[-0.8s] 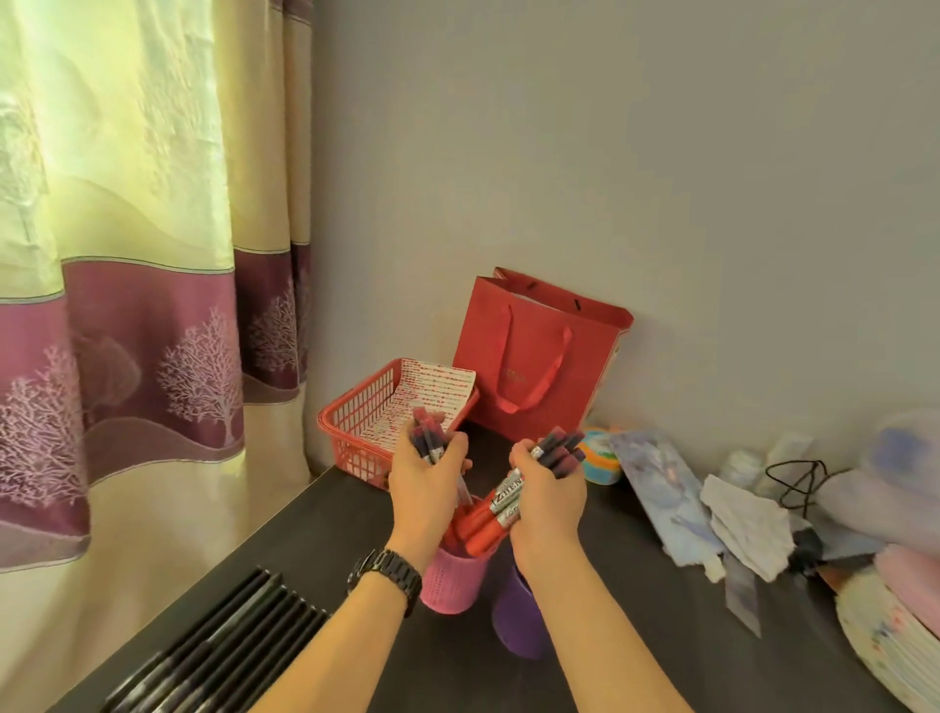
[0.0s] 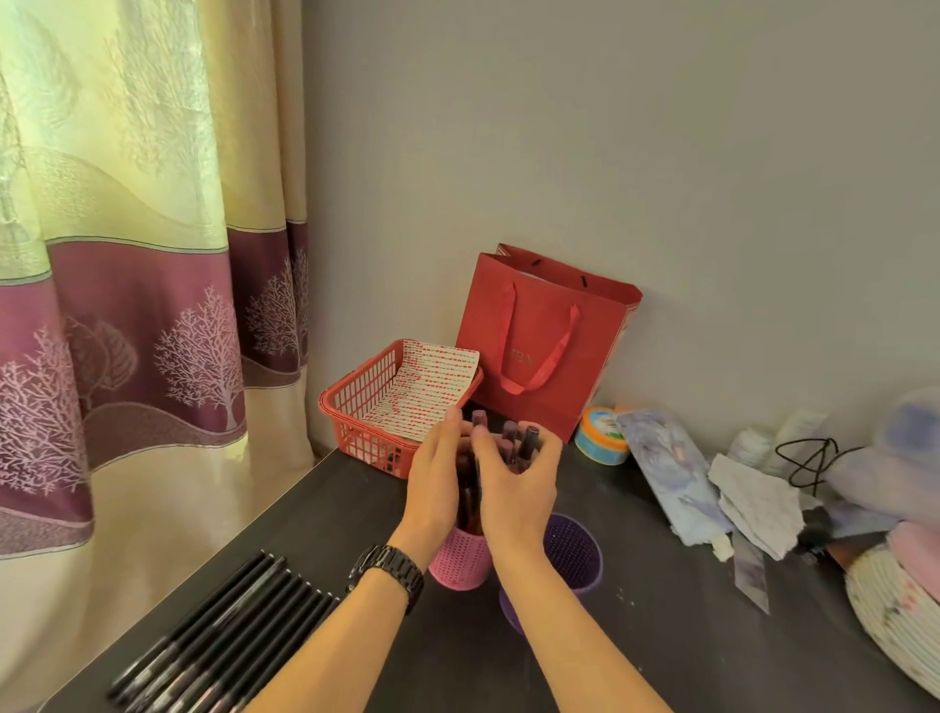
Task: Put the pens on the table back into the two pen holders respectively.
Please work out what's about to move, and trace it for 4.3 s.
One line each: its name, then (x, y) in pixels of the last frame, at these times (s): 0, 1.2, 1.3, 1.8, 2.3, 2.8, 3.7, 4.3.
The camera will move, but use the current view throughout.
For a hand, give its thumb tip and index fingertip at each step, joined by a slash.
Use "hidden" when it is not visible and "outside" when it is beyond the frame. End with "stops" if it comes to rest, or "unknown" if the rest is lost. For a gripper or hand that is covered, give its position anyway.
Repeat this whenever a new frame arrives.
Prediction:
bunch of red pens: (488, 468) (489, 491) stops
bunch of black pens: (198, 632) (198, 632) (198, 632) (231, 650) (229, 664) (239, 623) outside outside
bunch of black pens: (272, 651) (272, 651) (272, 651) (289, 711) (298, 706) (326, 688) outside outside
left hand: (454, 406)/(488, 423) (232, 511)/(228, 486) (206, 572)/(189, 531) (267, 632)/(191, 576) (264, 636)/(221, 605) (239, 635)/(241, 601) outside outside
right hand: (479, 424)/(514, 416) (433, 694)/(441, 644) outside/(402, 670) (265, 644)/(372, 628) (269, 644)/(361, 616) (301, 668)/(359, 611) outside outside

